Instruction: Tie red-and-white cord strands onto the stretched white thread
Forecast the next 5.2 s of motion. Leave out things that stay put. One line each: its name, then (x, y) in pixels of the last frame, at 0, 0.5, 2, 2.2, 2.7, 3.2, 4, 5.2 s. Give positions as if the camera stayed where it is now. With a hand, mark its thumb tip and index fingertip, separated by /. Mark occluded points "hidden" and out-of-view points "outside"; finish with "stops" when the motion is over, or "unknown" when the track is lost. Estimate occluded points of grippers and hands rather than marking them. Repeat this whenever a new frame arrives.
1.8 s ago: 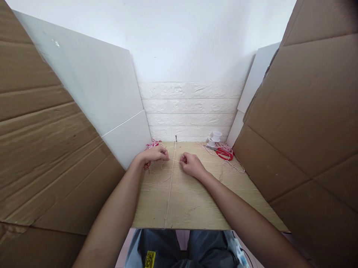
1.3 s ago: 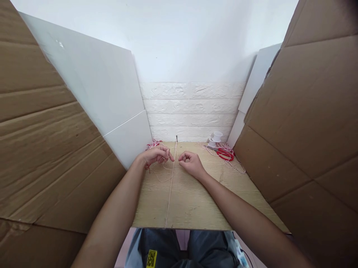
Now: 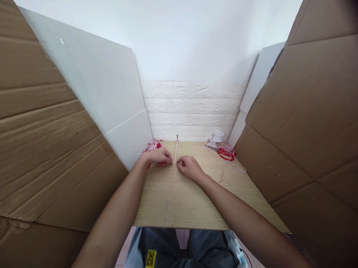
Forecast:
thin pale pink cord strand: (174, 164) (175, 163) (175, 159) (175, 158) (175, 159) (175, 157) (175, 153) (176, 153)
left hand: (173, 164)/(171, 165) (171, 164)/(170, 165) (170, 158)/(166, 160) (171, 156)/(169, 157) (172, 159)/(173, 160) (169, 156)/(169, 157) unknown
right hand: (179, 165)/(177, 165) (179, 164)/(178, 165) (183, 159)/(185, 162) (182, 159)/(183, 160) (178, 159)/(177, 161) (182, 158)/(182, 159) (180, 153)/(179, 155) (182, 154)/(183, 156)

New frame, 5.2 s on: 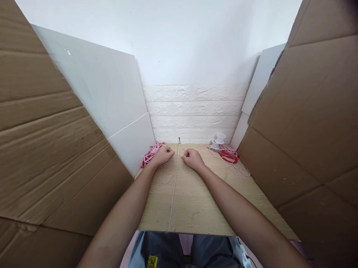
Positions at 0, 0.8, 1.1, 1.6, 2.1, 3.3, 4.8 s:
thin pale pink cord strand: (178, 156) (178, 154) (178, 153) (178, 154) (178, 153) (175, 152) (173, 164)
right hand: (185, 157)/(185, 159) (181, 155)/(181, 156) (183, 154)/(182, 156) (184, 154)/(183, 156) (184, 153)/(184, 155) (179, 149)/(177, 149) (176, 168)/(173, 168)

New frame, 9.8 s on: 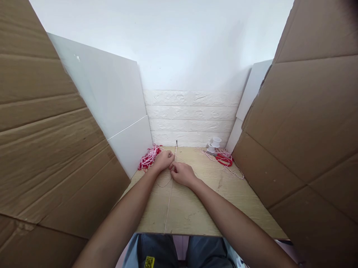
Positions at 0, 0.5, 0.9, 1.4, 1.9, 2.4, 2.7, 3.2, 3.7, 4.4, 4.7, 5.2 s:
thin pale pink cord strand: (171, 166) (171, 166) (171, 166) (171, 166) (172, 164) (175, 157) (176, 157) (178, 159) (178, 158) (181, 154) stops
left hand: (173, 156)/(172, 159) (173, 156)/(172, 159) (173, 156)/(172, 160) (173, 156)/(172, 159) (174, 156)/(171, 161) (176, 151)/(173, 157) (180, 151)/(180, 157) (185, 155)/(183, 162) (182, 153)/(179, 160) (177, 150)/(173, 155) (174, 151)/(172, 156) (173, 153)/(171, 158)
right hand: (173, 171)/(171, 170) (173, 171)/(170, 170) (173, 171)/(170, 170) (173, 171)/(170, 170) (174, 167)/(173, 168) (177, 163)/(175, 161) (175, 160)/(175, 158) (177, 158)/(176, 162) (177, 159)/(179, 163) (184, 151)/(186, 158) (188, 148)/(193, 156) (195, 144)/(194, 152)

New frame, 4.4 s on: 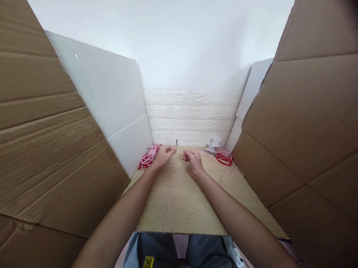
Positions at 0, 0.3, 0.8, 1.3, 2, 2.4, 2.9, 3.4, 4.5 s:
thin pale pink cord strand: (181, 153) (182, 152) (182, 153) (179, 158) (176, 168) (187, 156) (184, 160) (187, 157) (188, 162)
left hand: (177, 149)/(173, 155) (174, 150)/(171, 156) (172, 153)/(171, 158) (172, 154)/(168, 159) (173, 154)/(169, 159) (174, 152)/(171, 159) (174, 152)/(171, 159) (176, 151)/(173, 158) (189, 164)/(192, 160)
right hand: (184, 151)/(186, 157) (188, 147)/(192, 155) (195, 144)/(193, 152) (183, 158)/(184, 163) (171, 181)/(179, 183) (189, 153)/(189, 158) (187, 161)/(188, 163) (190, 153)/(189, 152) (187, 154)/(187, 151)

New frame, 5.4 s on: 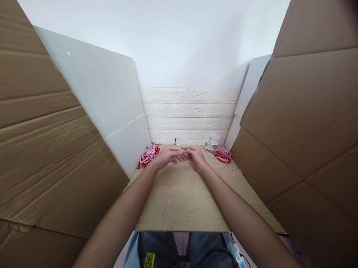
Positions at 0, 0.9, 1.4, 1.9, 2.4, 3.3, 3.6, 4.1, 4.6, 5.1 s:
thin pale pink cord strand: (186, 160) (184, 159) (187, 156) (183, 157) (185, 156) (184, 157) (184, 159) (179, 160) (178, 160) (175, 160)
left hand: (184, 152)/(186, 155) (178, 148)/(182, 151) (176, 149)/(179, 151) (177, 149)/(180, 152) (175, 149)/(177, 152) (176, 153)/(179, 153) (177, 158)/(179, 157) (177, 160)/(174, 156) (177, 161)/(174, 157) (174, 155)/(173, 155)
right hand: (185, 151)/(183, 149) (183, 152)/(183, 146) (188, 149)/(188, 146) (181, 151)/(180, 146) (186, 150)/(187, 148) (184, 151)/(186, 150) (186, 152)/(185, 149) (176, 159)/(175, 151) (177, 160)/(174, 153) (178, 161)/(173, 153)

